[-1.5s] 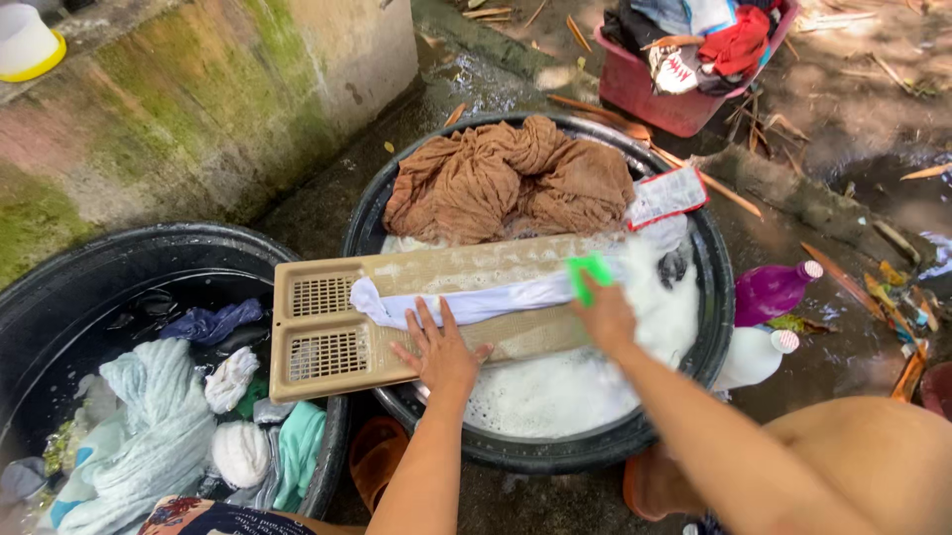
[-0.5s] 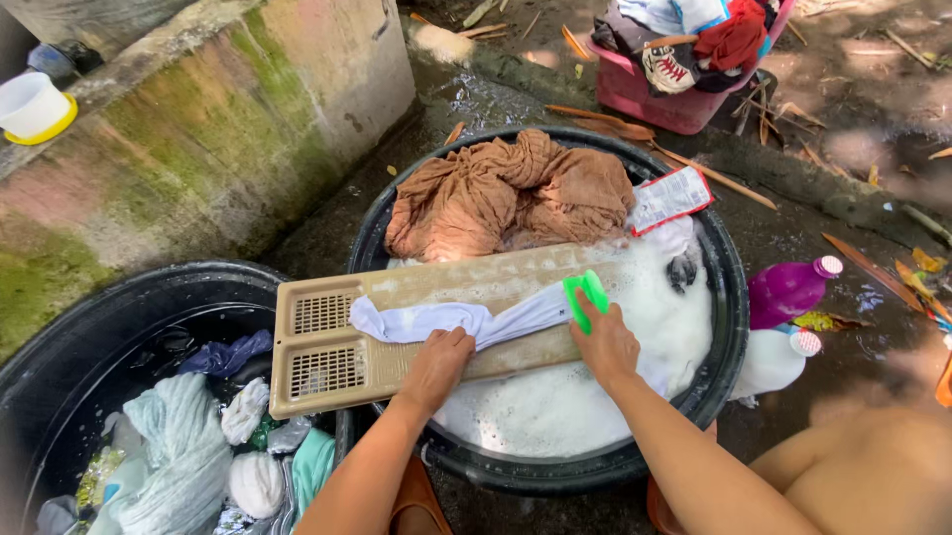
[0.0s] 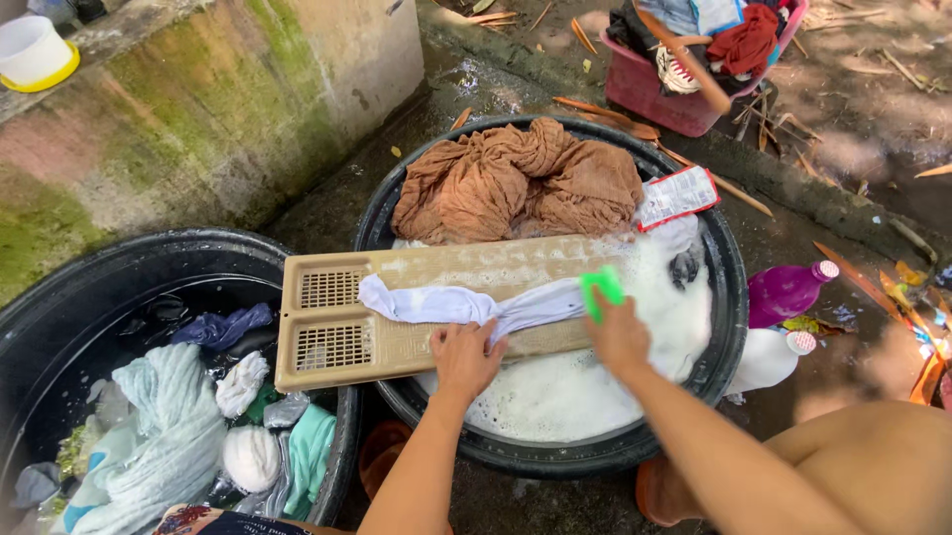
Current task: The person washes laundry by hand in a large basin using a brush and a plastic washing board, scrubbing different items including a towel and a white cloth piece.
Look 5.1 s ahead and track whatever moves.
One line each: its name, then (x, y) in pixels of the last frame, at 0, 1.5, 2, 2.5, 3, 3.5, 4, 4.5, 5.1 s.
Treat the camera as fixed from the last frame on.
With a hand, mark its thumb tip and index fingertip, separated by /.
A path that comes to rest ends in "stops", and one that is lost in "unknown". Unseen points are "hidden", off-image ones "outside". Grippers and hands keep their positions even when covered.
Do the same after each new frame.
green scrub brush: (601, 290) (579, 295) (512, 319) (544, 292) (609, 268) (585, 264) (492, 309) (575, 293) (515, 326)
white sock: (473, 309) (467, 308) (478, 302) (479, 305) (469, 299) (462, 290) (466, 291) (469, 268) (449, 340)
beige plastic washboard: (449, 309) (449, 309) (449, 309) (449, 309) (449, 309) (449, 309) (449, 309) (449, 309) (449, 339)
left hand: (496, 345)/(493, 323) (500, 352)/(468, 301) (503, 351)/(470, 297) (497, 356)/(466, 304) (497, 348)/(461, 299) (498, 347)/(463, 289) (494, 343)/(463, 287) (415, 269)/(400, 258) (397, 376)/(375, 337)
right hand: (581, 328)/(591, 294) (564, 332)/(578, 294) (530, 340)/(533, 292) (539, 326)/(539, 287) (577, 301)/(586, 272) (569, 298)/(570, 266) (533, 305)/(549, 283) (564, 323)/(567, 283) (505, 372)/(500, 322)

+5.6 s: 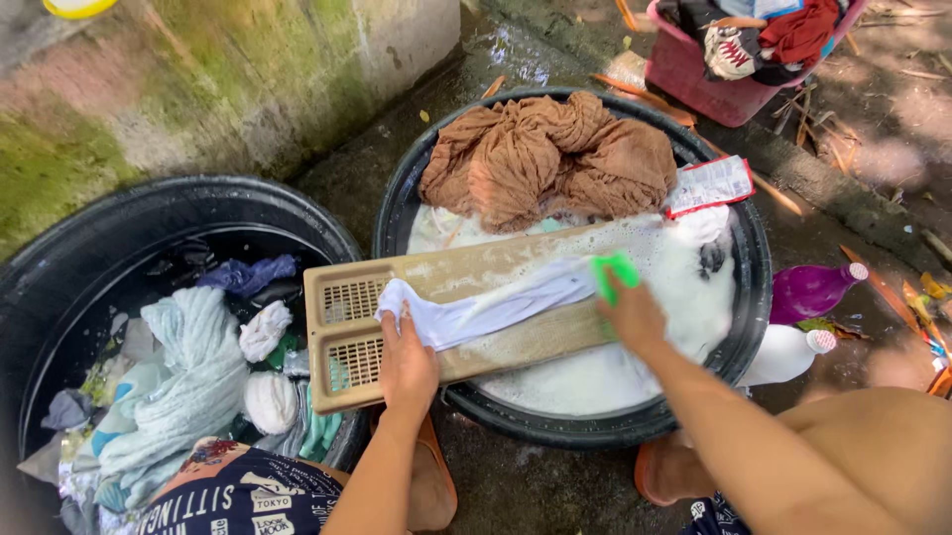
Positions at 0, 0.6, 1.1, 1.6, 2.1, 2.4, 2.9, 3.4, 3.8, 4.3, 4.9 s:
green scrub brush: (613, 275) (545, 269) (497, 296) (595, 259) (596, 262) (595, 265) (592, 268) (585, 280) (618, 277) (541, 293) (560, 268)
white sock: (483, 311) (483, 309) (471, 310) (485, 299) (485, 297) (482, 298) (479, 297) (475, 298) (485, 293) (474, 290) (468, 301)
left hand: (423, 352)/(402, 306) (425, 356)/(411, 317) (425, 349)/(414, 307) (484, 326)/(470, 307) (526, 330)/(528, 322) (532, 314)/(526, 310) (520, 284)/(514, 287) (508, 302)/(494, 285) (507, 312)/(495, 291) stops
right hand: (579, 305)/(589, 267) (547, 299)/(553, 262) (520, 323)/(517, 279) (579, 292)/(588, 250) (581, 292)/(590, 252) (585, 297)/(587, 257) (584, 298)/(584, 260) (578, 320)/(567, 275) (589, 319)/(591, 274) (552, 323)/(565, 276) (560, 313)/(555, 271)

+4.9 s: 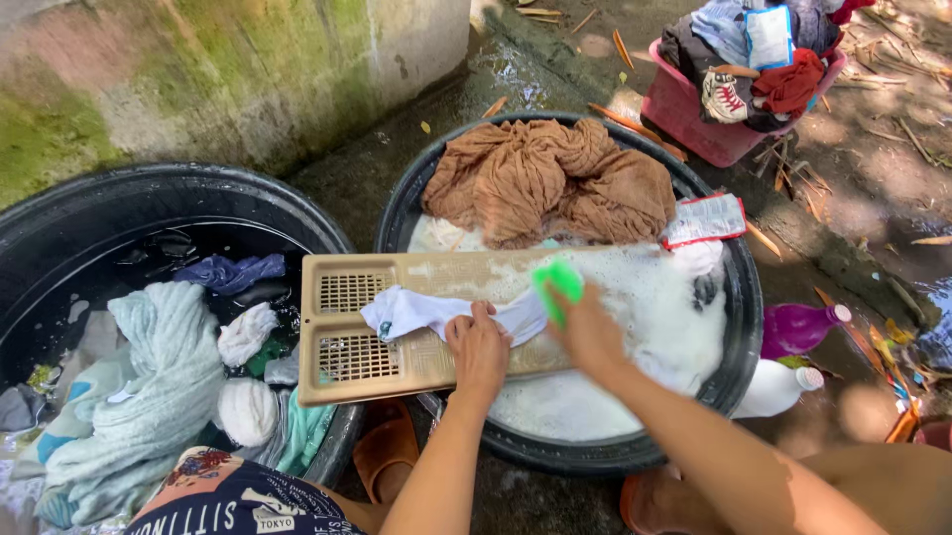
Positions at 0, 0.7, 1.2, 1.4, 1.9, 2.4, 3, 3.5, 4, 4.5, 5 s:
green scrub brush: (558, 287) (577, 365) (548, 398) (567, 302) (529, 311) (582, 257) (574, 264) (607, 249) (520, 322) (593, 259) (647, 253)
white sock: (464, 314) (477, 308) (480, 308) (474, 305) (481, 302) (478, 307) (476, 304) (482, 313) (472, 311) (481, 304) (486, 306)
left hand: (503, 335)/(490, 307) (505, 331)/(490, 307) (507, 322)/(491, 301) (513, 327)/(494, 302) (502, 318)/(494, 314) (495, 321)/(493, 319) (498, 324)/(495, 320) (506, 346)/(503, 342) (495, 326)/(489, 325) (495, 324)/(492, 323) (504, 329)/(497, 324)
right hand: (555, 332)/(553, 290) (595, 392)/(562, 350) (580, 427)/(539, 405) (583, 368)/(551, 330) (551, 330)/(544, 281) (569, 310)/(563, 265) (565, 312)/(569, 265) (580, 287)/(584, 245) (542, 331)/(537, 280) (569, 302)/(575, 260) (633, 292)/(639, 250)

